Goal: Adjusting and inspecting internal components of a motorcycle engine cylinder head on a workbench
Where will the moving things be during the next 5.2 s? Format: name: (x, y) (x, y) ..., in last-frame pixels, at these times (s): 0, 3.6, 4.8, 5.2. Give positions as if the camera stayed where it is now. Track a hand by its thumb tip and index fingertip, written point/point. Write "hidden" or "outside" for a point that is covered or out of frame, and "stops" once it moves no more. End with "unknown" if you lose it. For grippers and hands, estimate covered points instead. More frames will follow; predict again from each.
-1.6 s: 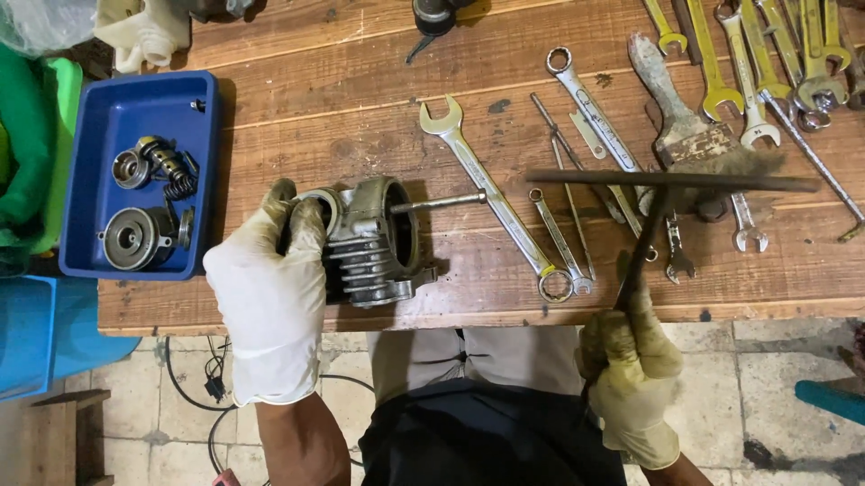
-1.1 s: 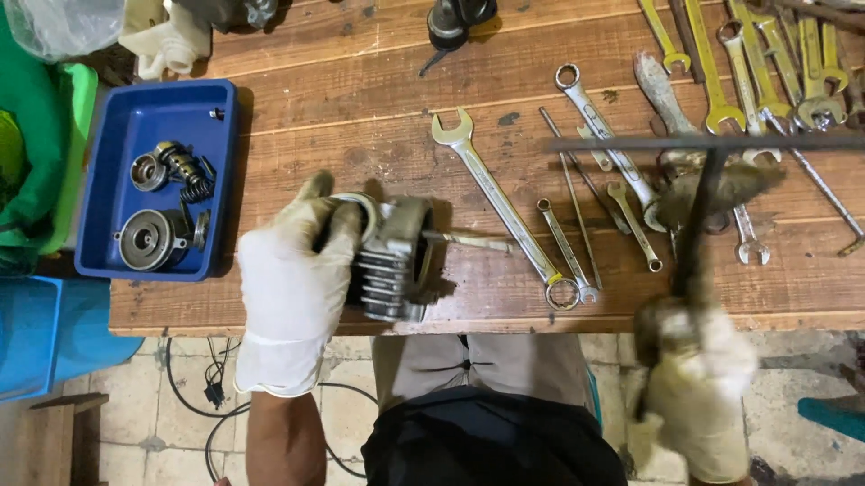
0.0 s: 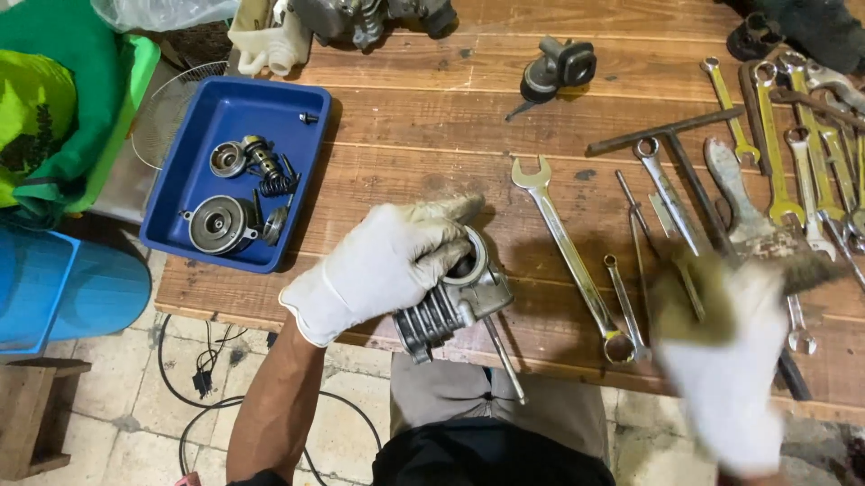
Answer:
left hand: (459, 247)/(461, 247) (464, 266)/(466, 254) (460, 263)/(465, 249) (456, 266)/(468, 245)
right hand: (673, 285)/(669, 249) (528, 389)/(496, 425) (502, 404)/(498, 407) (506, 406)/(517, 403)

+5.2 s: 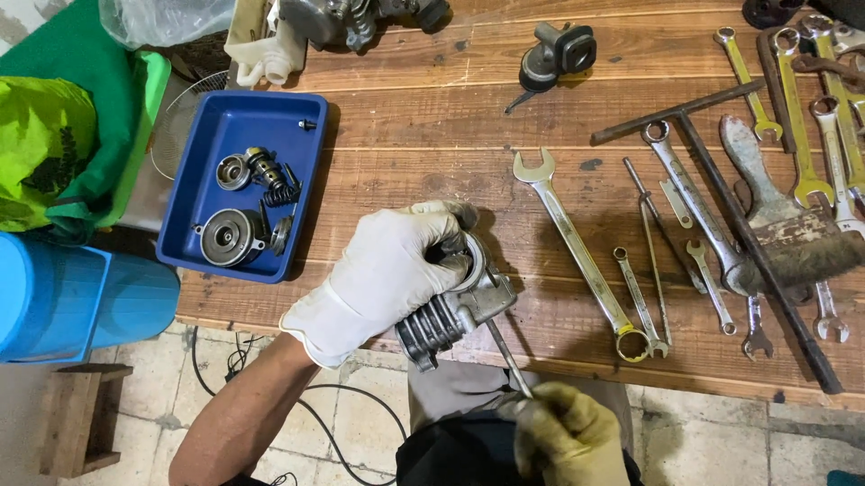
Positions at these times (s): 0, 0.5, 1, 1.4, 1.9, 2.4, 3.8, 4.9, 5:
finned metal cylinder head: (450, 300) (451, 299) (453, 297) (453, 298) (453, 296) (459, 296) (443, 292) (422, 265) (424, 263)
long steel bolt: (508, 358) (509, 356) (512, 356) (509, 354) (506, 356) hidden (592, 157) stops
left hand: (459, 267)/(471, 246) (458, 264)/(463, 253) (461, 265)/(465, 259) (459, 269)/(475, 261) (460, 264)/(473, 254) (467, 262)/(482, 255) (455, 233)/(454, 248) (373, 245)/(400, 205) (371, 234)/(402, 201)
right hand: (520, 404)/(531, 401) (522, 412)/(544, 390) (521, 405)/(542, 386) (527, 397)/(534, 377) (528, 404)/(540, 391) (644, 379)/(639, 367) (521, 251)/(503, 216) (483, 330)/(491, 252) (493, 306)/(489, 248)

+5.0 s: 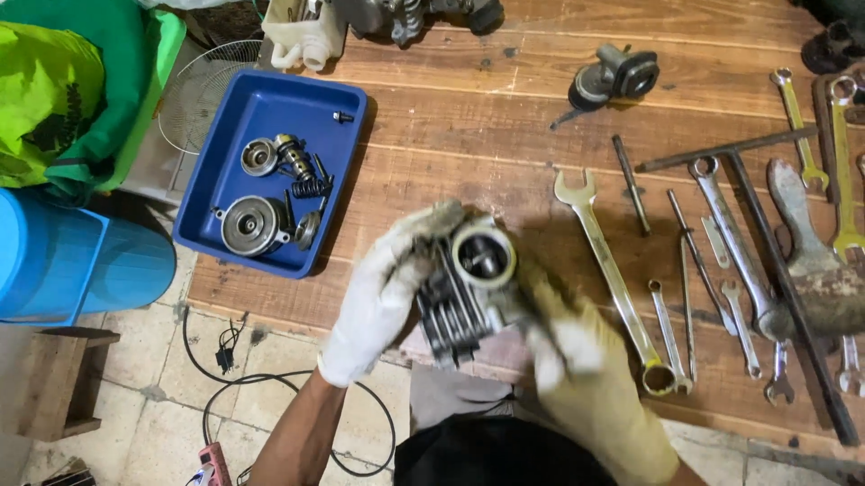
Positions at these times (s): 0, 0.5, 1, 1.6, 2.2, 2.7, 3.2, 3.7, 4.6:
finned metal cylinder head: (468, 286) (475, 237) (466, 233) (449, 232) (456, 211) (467, 218) (470, 226) (508, 241) (529, 251)
left hand: (424, 257)/(451, 220) (428, 166)/(438, 185) (413, 165)/(423, 186) (397, 169)/(409, 192) (413, 138)/(435, 146) (424, 137)/(428, 177) (429, 147)/(429, 187) (470, 182)/(473, 214) (560, 190)/(529, 229)
right hand: (530, 335)/(534, 277) (534, 239)/(522, 196) (525, 242)/(519, 197) (516, 331)/(511, 276) (502, 337)/(486, 266) (555, 256)/(499, 234) (518, 278)/(524, 267) (530, 355)/(526, 283) (520, 376)/(538, 299)

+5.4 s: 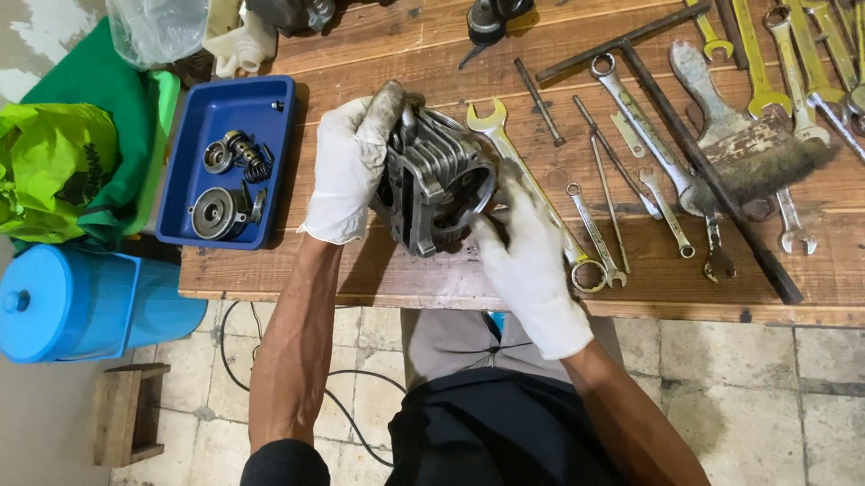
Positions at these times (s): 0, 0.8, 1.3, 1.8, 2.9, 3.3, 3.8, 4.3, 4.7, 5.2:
finned metal cylinder head: (435, 175) (418, 196) (422, 203) (416, 203) stops
camshaft with bearing: (245, 150) (245, 150) (245, 150) (245, 150) (245, 150) (248, 142) (251, 132) stops
left hand: (395, 87)/(406, 128) (349, 132)/(372, 154) (357, 138)/(379, 158) (339, 146)/(348, 128) (216, 137)/(205, 138) (256, 135)/(233, 138) (250, 130)/(242, 132) (255, 128)/(248, 130) stops
right hand: (478, 220)/(501, 175) (461, 195)/(462, 176) (467, 217)/(471, 184) (457, 212)/(477, 165) (514, 232)/(506, 228) (501, 235)/(493, 230) (481, 376)/(484, 327) (489, 313)/(455, 244) (498, 242)/(439, 200) (500, 241)/(446, 198)

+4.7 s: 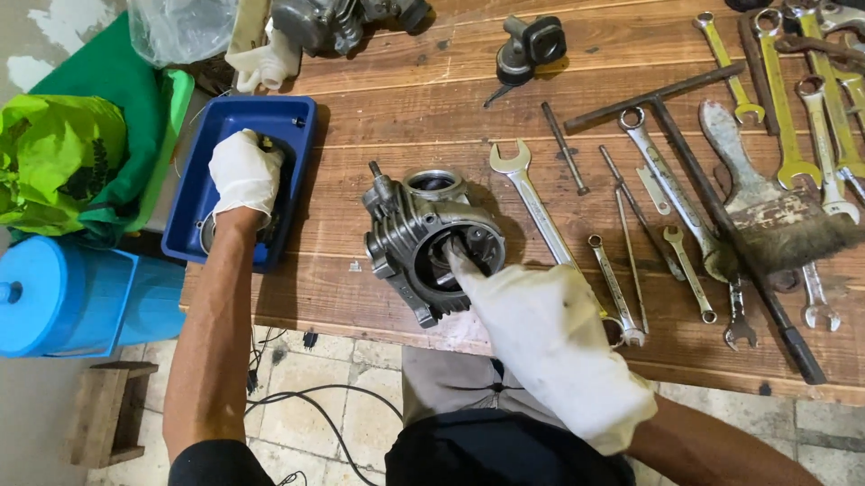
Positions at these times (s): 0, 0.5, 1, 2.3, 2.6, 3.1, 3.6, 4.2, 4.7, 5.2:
camshaft with bearing: (269, 146) (268, 149) (203, 129) (467, 372) (474, 365) (475, 354) (462, 274) (442, 272) (443, 265) (452, 261)
left hand: (274, 147)/(265, 151) (274, 151)/(266, 152) (221, 124)/(207, 105) (435, 438)/(436, 319) (433, 407)/(440, 341) (429, 371)/(434, 328) (372, 287)/(349, 221) (407, 271)/(380, 212) (408, 270)/(381, 211) (394, 277)/(380, 212)
right hand: (518, 294)/(460, 244) (519, 291)/(465, 241) (531, 357)/(513, 264) (503, 372)/(503, 323) (512, 369)/(515, 319) (505, 375)/(525, 312) (462, 299)/(495, 271) (437, 283)/(452, 256) (457, 287)/(461, 258) (458, 285)/(472, 242)

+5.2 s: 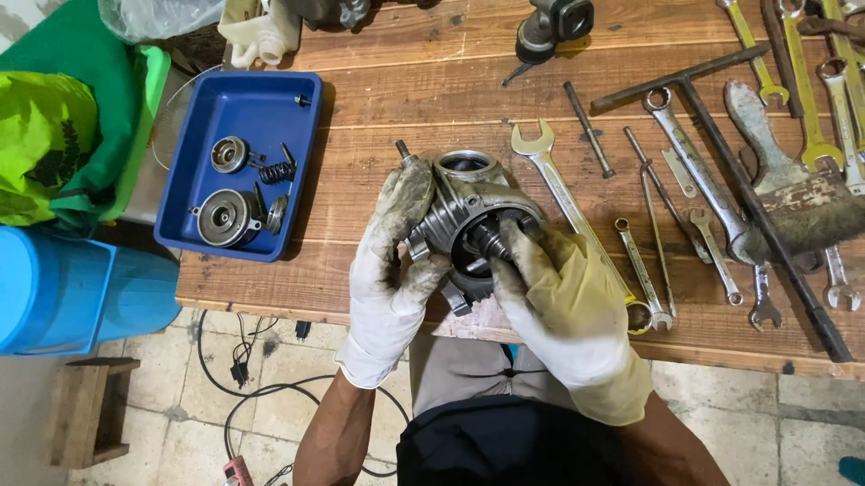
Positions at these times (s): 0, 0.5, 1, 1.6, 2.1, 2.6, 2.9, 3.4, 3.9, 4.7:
camshaft with bearing: (492, 243) (485, 238) (479, 241) (493, 238) (493, 238) (500, 234) (508, 234) (510, 240) (505, 230) (515, 228)
left hand: (442, 259)/(421, 189) (442, 262)/(421, 191) (441, 259)/(417, 191) (482, 266)/(414, 180) (496, 256)/(428, 203) (494, 240)/(482, 239) (505, 238)/(494, 244) (506, 251)/(497, 241) (507, 244)/(494, 222) (498, 263)/(495, 229)
right hand: (494, 268)/(510, 222) (487, 250)/(512, 226) (485, 263)/(499, 231) (535, 246)/(544, 219) (515, 243)/(545, 189) (516, 244)/(528, 189) (521, 247)/(532, 193) (522, 251)/(533, 207) (514, 245)/(527, 207) (515, 252)/(540, 199)

